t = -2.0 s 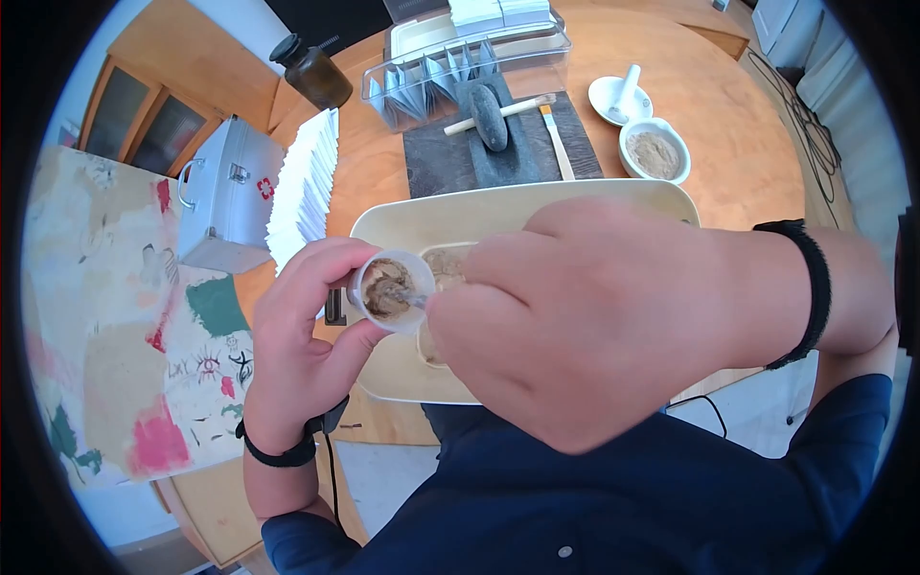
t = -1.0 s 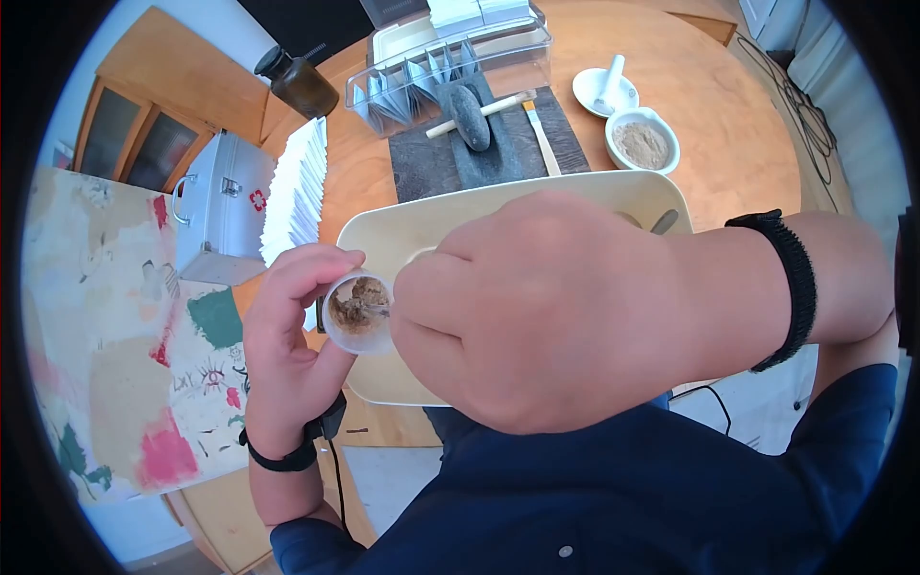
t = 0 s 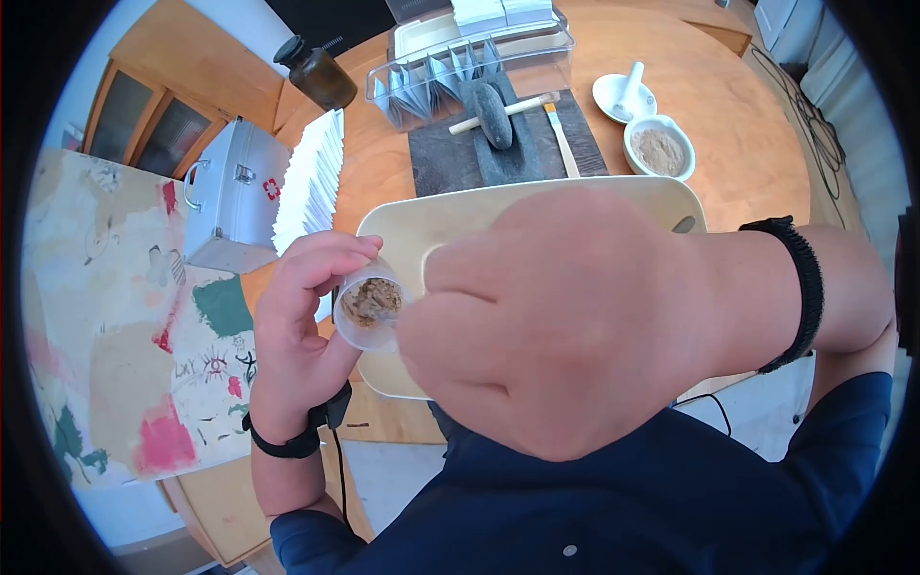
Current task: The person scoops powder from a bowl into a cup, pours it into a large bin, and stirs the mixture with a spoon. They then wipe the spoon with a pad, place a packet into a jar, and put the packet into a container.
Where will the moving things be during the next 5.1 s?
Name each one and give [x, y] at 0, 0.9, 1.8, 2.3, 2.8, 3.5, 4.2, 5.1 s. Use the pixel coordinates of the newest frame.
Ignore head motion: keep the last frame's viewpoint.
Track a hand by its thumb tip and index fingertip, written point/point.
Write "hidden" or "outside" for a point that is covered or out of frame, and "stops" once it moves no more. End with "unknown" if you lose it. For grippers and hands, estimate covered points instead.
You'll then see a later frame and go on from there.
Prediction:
small translucent plastic measuring cup: [372, 306] [378, 292] [406, 309] [396, 306] [388, 314] [389, 310] [406, 312] [420, 317]
slim metal lab spoon: [391, 315] [404, 283] [443, 318] hidden hidden [417, 313] hidden [497, 315]
left hand: [378, 306]/[363, 261] [362, 308]/[352, 255] [358, 314]/[380, 273] [360, 317]/[382, 277] [377, 322]/[385, 274] [375, 318]/[379, 270] [365, 321]/[390, 283] [398, 344]/[405, 291]
right hand: [483, 336]/[516, 340] [497, 322]/[458, 293] [518, 294]/[509, 301] [562, 311]/[526, 312] [499, 336]/[496, 317] [527, 344]/[553, 335] [516, 300]/[504, 301] [554, 315]/[531, 312]

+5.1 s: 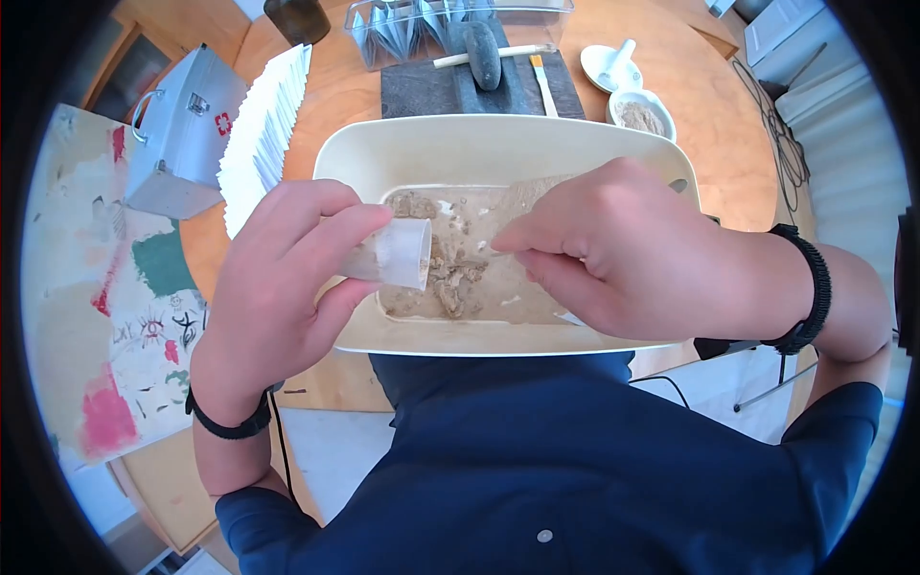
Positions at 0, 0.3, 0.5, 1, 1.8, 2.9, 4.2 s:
small translucent plastic measuring cup: [388, 253] [388, 249] [386, 249] [361, 240] [374, 240] [367, 243] [363, 235]
slim metal lab spoon: [482, 254] [452, 309] [454, 312] [503, 194] [452, 214] [442, 218] [462, 227]
left hand: [357, 287]/[376, 218] [357, 286]/[367, 216] [365, 289]/[365, 217] [357, 284]/[330, 207] [344, 291]/[333, 210] [333, 291]/[324, 209] [324, 276]/[313, 221]
right hand: [549, 258]/[522, 254] [513, 270]/[498, 285] [512, 302]/[486, 316] [585, 192]/[542, 173] [510, 200]/[469, 204] [500, 195]/[462, 203] [506, 200]/[479, 212]

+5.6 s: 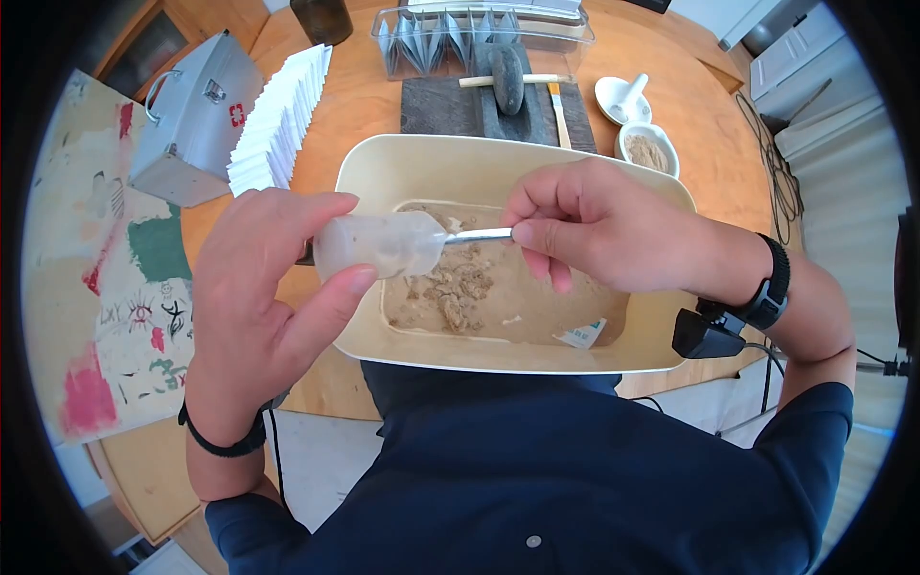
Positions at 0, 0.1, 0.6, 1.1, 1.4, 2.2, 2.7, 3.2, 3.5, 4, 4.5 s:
small translucent plastic measuring cup: [378, 246] [377, 244] [391, 270] [394, 251] [389, 244] [404, 231] [376, 247] [381, 253] [372, 242] [366, 226] [379, 229]
slim metal lab spoon: [479, 236] [483, 242] [551, 244] [586, 253] [589, 256] [600, 245] [569, 243] hidden hidden hidden [444, 228]
left hand: [345, 279]/[342, 205] [342, 278]/[353, 197] [358, 296]/[384, 235] [360, 285]/[384, 222] [364, 282]/[390, 221] [362, 285]/[352, 206] [365, 268]/[382, 189] [384, 261]/[411, 200] [384, 251]/[403, 193] [371, 243]/[386, 186] [379, 251]/[390, 190]
right hand: [522, 236]/[520, 252] [525, 231]/[523, 246] [601, 239]/[595, 239] [644, 254]/[635, 248] [650, 258]/[642, 249] [655, 252]/[647, 244] [651, 248]/[638, 247] [577, 300]/[575, 281] [565, 309]/[566, 285] [534, 307]/[563, 281] [523, 278]/[521, 251]

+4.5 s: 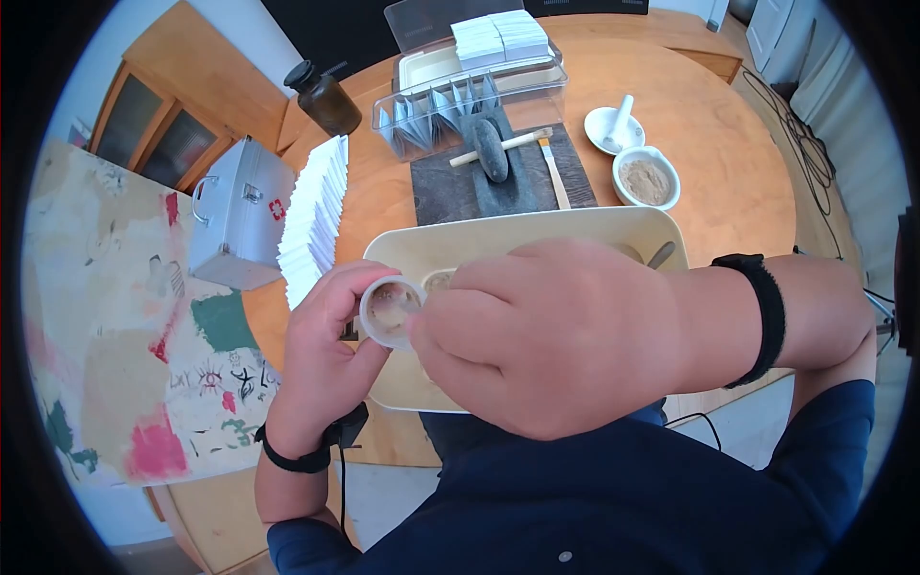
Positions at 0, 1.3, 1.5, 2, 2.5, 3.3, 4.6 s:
slim metal lab spoon: [404, 319] [410, 331] [418, 337] [415, 349] [411, 325] [415, 312] [411, 304]
left hand: [395, 326]/[393, 281] [397, 327]/[390, 277] [397, 326]/[391, 277] [392, 325]/[387, 278] [388, 325]/[391, 278] [378, 326]/[386, 275] [372, 326]/[375, 273]
right hand: [470, 343]/[457, 327] [495, 350]/[419, 335] [498, 357]/[431, 344] [495, 381]/[445, 377] [493, 378]/[439, 356] [518, 356]/[499, 346] [497, 356]/[504, 344]

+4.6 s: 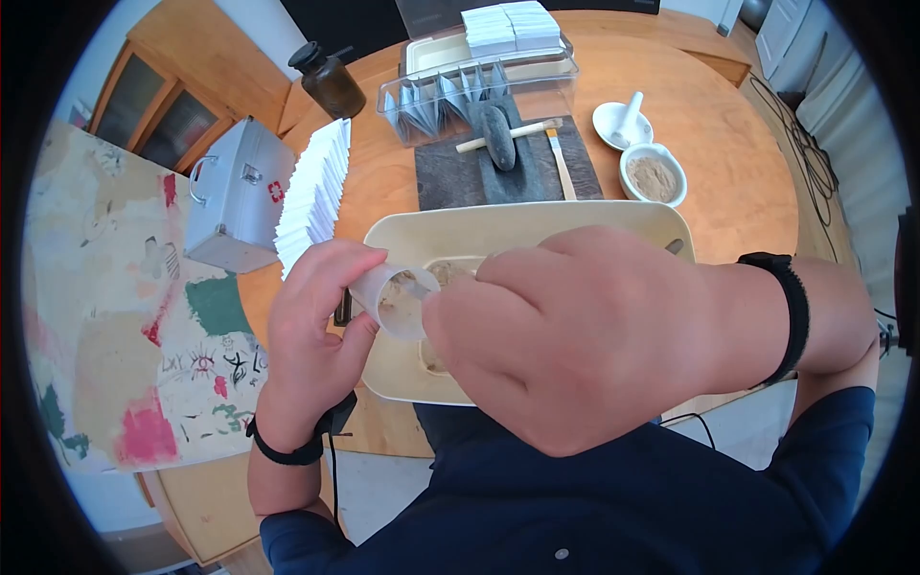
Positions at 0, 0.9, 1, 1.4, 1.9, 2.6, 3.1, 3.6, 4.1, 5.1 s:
small translucent plastic measuring cup: [394, 298] [390, 283] [391, 284] [388, 282] [386, 297] [386, 297] [380, 303] [384, 284] [398, 280] [398, 290]
slim metal lab spoon: [417, 290] [443, 278] [435, 294] [429, 276] [422, 291] [418, 297] [439, 301] [522, 312] [520, 297] [513, 256]
left hand: [372, 313]/[378, 257] [379, 303]/[370, 251] [379, 305]/[369, 250] [380, 314]/[372, 255] [366, 315]/[371, 264] [363, 306]/[360, 259] [362, 301]/[349, 261] [394, 321]/[361, 271] [396, 318]/[369, 269] [388, 324]/[372, 263]
right hand: [505, 348]/[514, 336] [548, 321]/[492, 297] [551, 328]/[501, 302] [527, 319]/[498, 301] [504, 342]/[486, 320] [503, 349]/[479, 324] [502, 298]/[488, 297] [595, 325]/[568, 313] [534, 329]/[527, 332] [561, 221]/[548, 218]

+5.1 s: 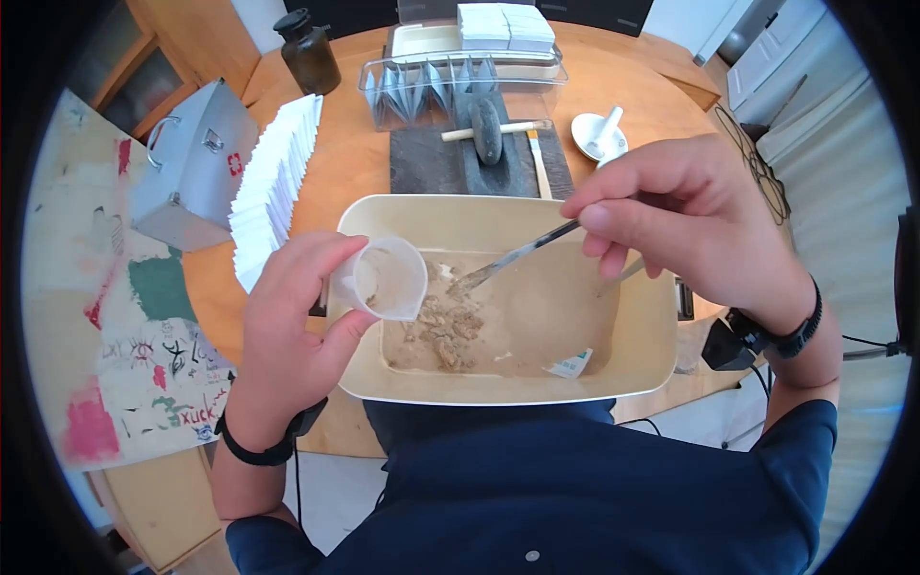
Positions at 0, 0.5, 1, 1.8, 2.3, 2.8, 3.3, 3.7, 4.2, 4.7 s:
small translucent plastic measuring cup: [381, 277] [373, 296] [388, 306] [374, 242] [378, 273] [363, 291] [377, 283] [385, 273] [381, 300] [408, 295]
slim metal lab spoon: [532, 247] [449, 282] [444, 296] [425, 262] [424, 258] [414, 284] [419, 261] [424, 278] [524, 266] [534, 272]
left hand: [363, 315]/[356, 245] [366, 313]/[367, 246] [376, 304]/[379, 248] [366, 296]/[353, 221] [360, 301]/[376, 233] [364, 297]/[368, 238] [357, 287]/[360, 233] [356, 289]/[363, 230] [358, 328]/[379, 273] [370, 330]/[384, 288]
right hand: [588, 217]/[569, 213] [583, 290]/[540, 272] [534, 340]/[493, 317] [524, 302]/[499, 284] [511, 313]/[507, 295] [495, 326]/[474, 304] [520, 318]/[492, 293] [511, 306]/[482, 287] [587, 271]/[569, 262] [594, 266]/[585, 262]

